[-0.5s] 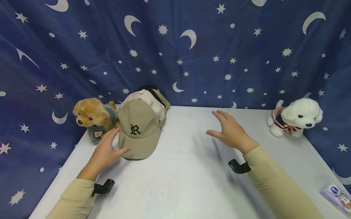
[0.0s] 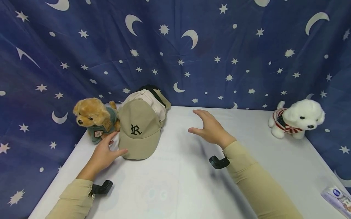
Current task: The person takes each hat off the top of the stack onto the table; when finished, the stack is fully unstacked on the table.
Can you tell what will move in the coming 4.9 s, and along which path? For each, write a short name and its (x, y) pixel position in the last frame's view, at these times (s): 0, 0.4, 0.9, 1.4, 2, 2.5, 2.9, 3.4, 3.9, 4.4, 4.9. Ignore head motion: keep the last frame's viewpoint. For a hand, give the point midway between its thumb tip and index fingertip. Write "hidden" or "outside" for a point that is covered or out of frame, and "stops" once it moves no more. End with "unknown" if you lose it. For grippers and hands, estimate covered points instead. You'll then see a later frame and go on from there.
left hand: (122, 140) (123, 140) (125, 142) (126, 141) (125, 141) (126, 141) (125, 142) (125, 142) (125, 141) (125, 141) (131, 141)
right hand: (191, 120) (175, 117) (158, 114) (151, 114) (147, 115) (146, 115) (145, 115) (146, 114) (148, 114) (148, 114) (156, 112)

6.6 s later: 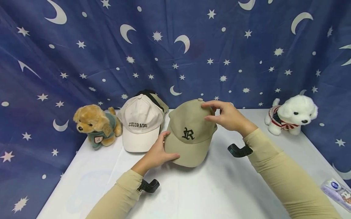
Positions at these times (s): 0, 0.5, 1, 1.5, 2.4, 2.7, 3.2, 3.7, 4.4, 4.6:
khaki cap with black R: (191, 132) (207, 130) (219, 125) (231, 119) (240, 117) (243, 116) (244, 115) stops
left hand: (174, 143) (190, 140) (204, 136) (216, 130) (228, 128) (233, 129) (236, 128) (236, 127) (212, 121) (201, 121)
right hand: (203, 113) (218, 109) (229, 104) (240, 98) (250, 97) (252, 97) (249, 94) (254, 94) (239, 107) (233, 111)

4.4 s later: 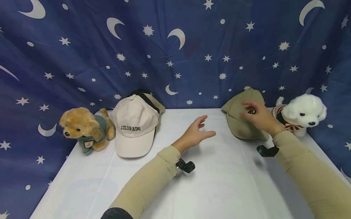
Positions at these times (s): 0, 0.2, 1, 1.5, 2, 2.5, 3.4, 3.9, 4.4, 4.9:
left hand: (210, 123) (198, 123) (154, 130) (127, 141) (120, 143) stops
right hand: (240, 107) (233, 112) (201, 125) (182, 132) (162, 124) (156, 119) (148, 116) (143, 116) (140, 120) (139, 122)

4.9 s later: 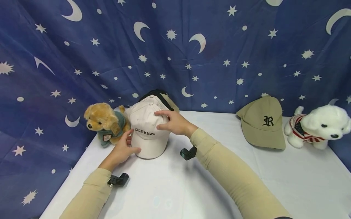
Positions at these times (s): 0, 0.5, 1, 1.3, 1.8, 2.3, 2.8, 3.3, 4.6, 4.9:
white COLORADO cap: (149, 128) (153, 127) (167, 127) (177, 129) (196, 130) (211, 128) (222, 124) (227, 121) (226, 118) (223, 117)
left hand: (136, 138) (139, 138) (149, 139) (158, 140) (177, 141) (192, 138) (203, 134) (210, 131) (212, 128) (210, 128)
right hand: (156, 120) (164, 115) (181, 112) (192, 114) (211, 113) (227, 112) (237, 107) (240, 104) (238, 101) (235, 100)

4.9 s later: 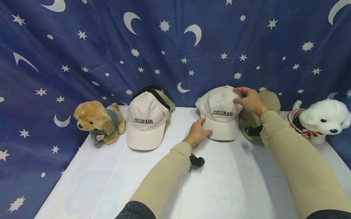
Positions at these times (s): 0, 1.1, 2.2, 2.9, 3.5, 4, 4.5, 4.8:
left hand: (207, 124) (210, 125) (190, 131) (164, 135) (140, 134) (132, 133) stops
right hand: (233, 96) (238, 95) (233, 120) (211, 132) (191, 129) (175, 123) (162, 117) (161, 114)

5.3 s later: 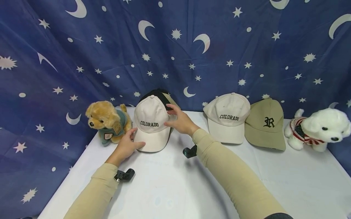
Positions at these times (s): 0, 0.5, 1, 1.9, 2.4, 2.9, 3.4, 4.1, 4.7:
white COLORADO cap: (151, 123) (152, 125) (153, 127) (154, 128) (154, 128) (164, 129) (182, 131) (210, 141) (238, 150)
left hand: (140, 135) (140, 135) (141, 136) (142, 137) (142, 136) (150, 137) (166, 139) (191, 149) (217, 158)
right hand: (164, 114) (163, 114) (166, 113) (159, 116) (160, 115) (173, 114) (192, 115) (224, 123) (253, 130)

